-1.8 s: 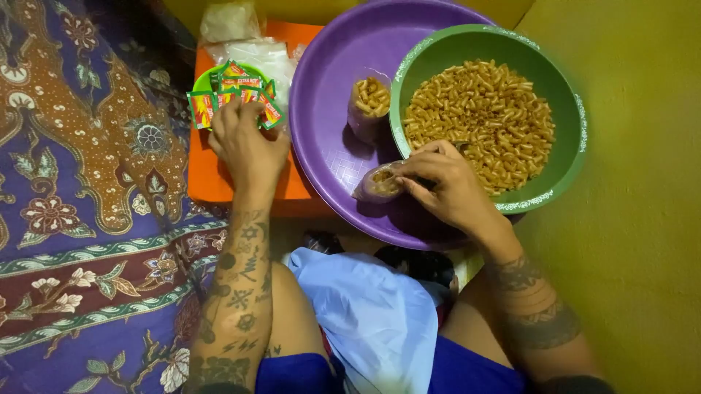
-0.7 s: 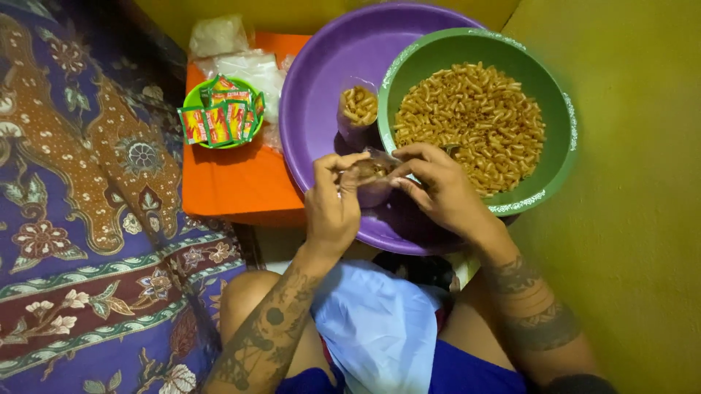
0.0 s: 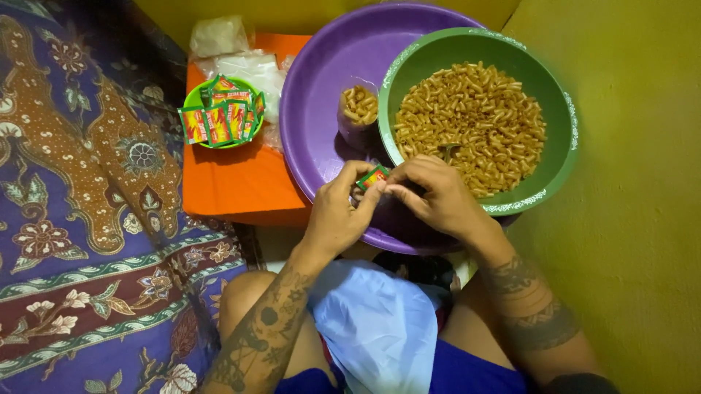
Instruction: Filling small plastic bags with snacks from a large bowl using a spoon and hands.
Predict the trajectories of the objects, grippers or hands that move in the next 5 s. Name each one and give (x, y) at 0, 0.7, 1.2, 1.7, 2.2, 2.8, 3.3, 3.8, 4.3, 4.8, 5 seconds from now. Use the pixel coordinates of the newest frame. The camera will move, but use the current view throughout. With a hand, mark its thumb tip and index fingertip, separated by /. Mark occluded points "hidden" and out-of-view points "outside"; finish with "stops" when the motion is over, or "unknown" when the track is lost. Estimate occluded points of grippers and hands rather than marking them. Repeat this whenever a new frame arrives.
red and green sauce sachet: (373, 177) (368, 173) (362, 171) (363, 175) (367, 179) (372, 185) (369, 177) (362, 175) (365, 178) (371, 190) (373, 192)
left hand: (383, 186)/(375, 175) (374, 184)/(373, 169) (369, 175)/(362, 164) (379, 187)/(372, 167) (375, 192)/(384, 170) (362, 197)/(372, 181) (371, 192)/(379, 173) (363, 191)/(365, 169) (365, 185)/(360, 189) (373, 190)/(367, 196) (383, 216)/(371, 191)
right hand: (390, 189)/(392, 187) (399, 184)/(386, 169) (392, 184)/(385, 175) (394, 184)/(393, 182) (393, 186)/(389, 181) (393, 192)/(391, 186) (396, 187)/(389, 164) (385, 181)/(385, 175) stops

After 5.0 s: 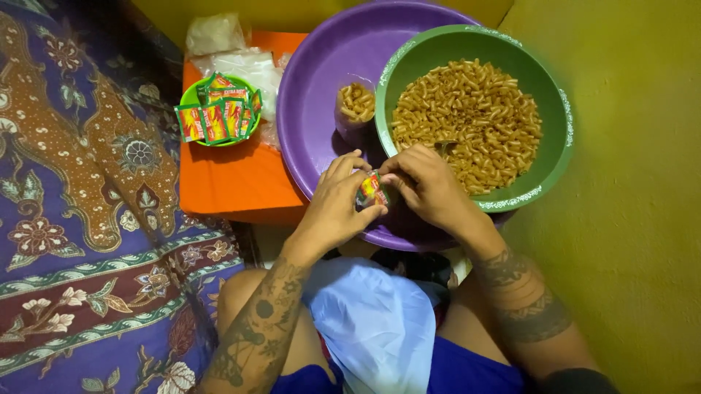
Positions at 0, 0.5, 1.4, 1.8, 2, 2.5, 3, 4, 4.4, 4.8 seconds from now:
small clear plastic bag of snacks: (375, 195) (376, 191) (378, 188) (372, 187) (372, 183) (371, 181) (366, 181) (375, 182) (373, 185) (372, 178)
left hand: (382, 213)/(370, 189) (390, 223)/(370, 149) (365, 218)/(371, 152) (367, 221)/(373, 153) (366, 215)/(372, 150) (368, 211)/(365, 145) (352, 215)/(352, 147) (353, 209)/(363, 155) (351, 207)/(363, 155) (342, 189)/(350, 143)
right hand: (384, 179)/(384, 175) (384, 188)/(389, 182) (376, 213)/(381, 192) (375, 204)/(385, 199) (372, 206)/(380, 188) (374, 205)/(375, 185) (381, 196)/(382, 193) (380, 203)/(382, 199) (385, 206)/(384, 195) (392, 175)/(380, 162)

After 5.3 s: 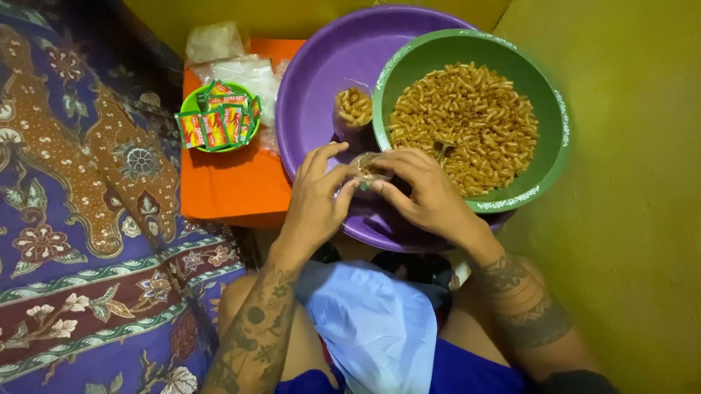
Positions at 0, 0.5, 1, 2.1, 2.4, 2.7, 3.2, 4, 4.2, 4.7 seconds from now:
red and green sauce sachet: (364, 184) (365, 187) (366, 190) (345, 186) (355, 191) (361, 192) (356, 189) hidden hidden hidden
metal spoon: (442, 151) (442, 151) hidden (473, 132) (471, 130) (444, 137) (422, 152) (396, 180) (397, 178) (405, 168)
left hand: (354, 184)/(358, 178) (364, 186)/(350, 150) (377, 211)/(357, 147) (373, 206)/(359, 161) (377, 210)/(368, 168) (379, 211)/(369, 176) (375, 208)/(366, 171) (366, 214)/(360, 164) (355, 213)/(362, 157) (385, 205)/(378, 173)
right hand: (378, 186)/(373, 164) (377, 193)/(373, 166) (426, 161)/(420, 133) (482, 131)/(474, 138) (498, 114)/(485, 120) (461, 121)/(445, 128) (429, 159)/(421, 157) (394, 183)/(381, 180) (394, 179)/(382, 177) (391, 165)/(384, 170)

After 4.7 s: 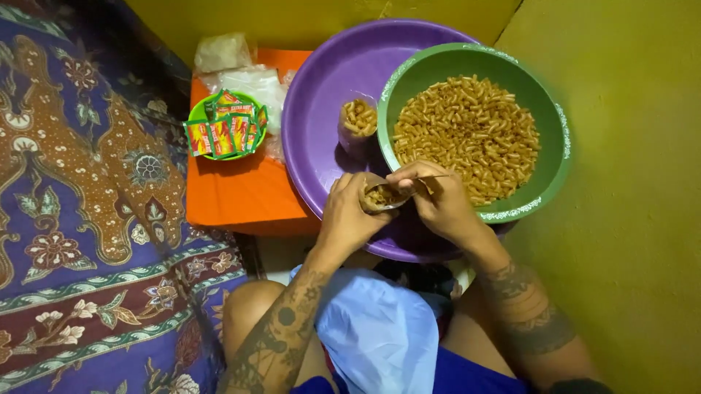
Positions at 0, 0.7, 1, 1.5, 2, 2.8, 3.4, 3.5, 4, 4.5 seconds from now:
small clear plastic bag of snacks: (381, 196) (372, 183) (370, 184) (374, 181) (378, 184) (372, 189) (371, 189) (371, 188) (380, 186) (378, 184)
metal spoon: (411, 182) (403, 190) (413, 181) (409, 181) (415, 179) (409, 180) (409, 180) (408, 181) (421, 182) (427, 181)
left hand: (388, 217)/(382, 186) (368, 217)/(368, 167) (382, 215)/(368, 174) (382, 200)/(373, 165) (369, 200)/(370, 191) (357, 253)/(366, 185) (359, 203)/(347, 161) (369, 188)/(360, 173) (362, 187)/(364, 182) (366, 180)/(365, 174)
right hand: (397, 179)/(390, 183) (388, 194)/(383, 182) (417, 185)/(409, 180) (403, 184)/(397, 180) (395, 183)/(392, 180) (392, 185)/(387, 180) (390, 185)/(385, 180) (389, 187)/(384, 182) (403, 181)/(399, 177) (407, 177)/(400, 177)

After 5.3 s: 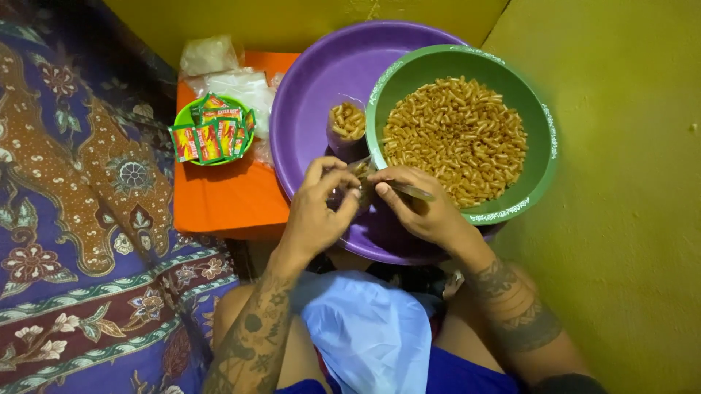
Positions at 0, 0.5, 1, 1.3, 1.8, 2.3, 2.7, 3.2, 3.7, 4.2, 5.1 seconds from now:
small clear plastic bag of snacks: (363, 184) (359, 187) (355, 189) (351, 187) (358, 185) (363, 188) (363, 185) (364, 199) (356, 187) (383, 209) (364, 193)
red and green sauce sachet: hidden hidden hidden hidden hidden hidden hidden hidden (362, 195) (385, 211) (370, 196)
metal spoon: (394, 186) (394, 185) (394, 187) (394, 188) (397, 194) (412, 180) (401, 189) (414, 167) (407, 179) stops
left hand: (355, 195)/(355, 187) (363, 203)/(347, 193) (354, 202)/(342, 199) (359, 206)/(343, 182) (374, 212)/(356, 170) (371, 214)/(356, 165) (370, 214)/(355, 166) (374, 228)/(371, 182) (349, 210)/(339, 167) (357, 197)/(360, 183) (339, 180)/(348, 173)
right hand: (377, 186)/(369, 180) (378, 183)/(367, 178) (375, 185)/(368, 181) (374, 185)/(366, 181) (378, 191)/(371, 189) (384, 189)/(386, 178) (381, 201)/(384, 195) (382, 186)/(397, 173) (386, 190)/(395, 191) (387, 186)/(393, 183) (384, 189)/(387, 184)

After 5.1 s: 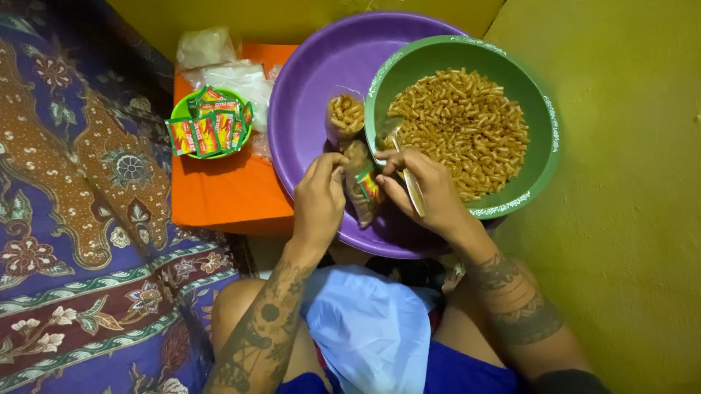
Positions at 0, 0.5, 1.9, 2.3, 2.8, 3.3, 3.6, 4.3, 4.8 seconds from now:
small clear plastic bag of snacks: (363, 184) (366, 191) (378, 202) (380, 204) (385, 201) (388, 210) (404, 210) (495, 139) (471, 143)
red and green sauce sachet: (368, 186) hidden hidden hidden hidden hidden hidden (498, 142) (469, 142)
metal spoon: (403, 166) (392, 177) (408, 182) (407, 181) (412, 185) (425, 184) (446, 172) (577, 114) (539, 113)
left hand: (337, 171)/(346, 163) (353, 186)/(357, 176) (346, 201)/(345, 189) (358, 217)/(352, 218) (349, 153)/(343, 176) (398, 101)/(391, 127) (433, 96)/(419, 122) (332, 171)/(325, 152) (365, 196)/(352, 181)
right hand: (382, 179)/(386, 174) (383, 188)/(385, 188) (391, 198)/(399, 200) (392, 197)/(400, 198) (396, 197)/(404, 198) (409, 201)/(419, 214) (421, 191)/(435, 208) (551, 105)/(565, 132) (515, 105)/(531, 126)

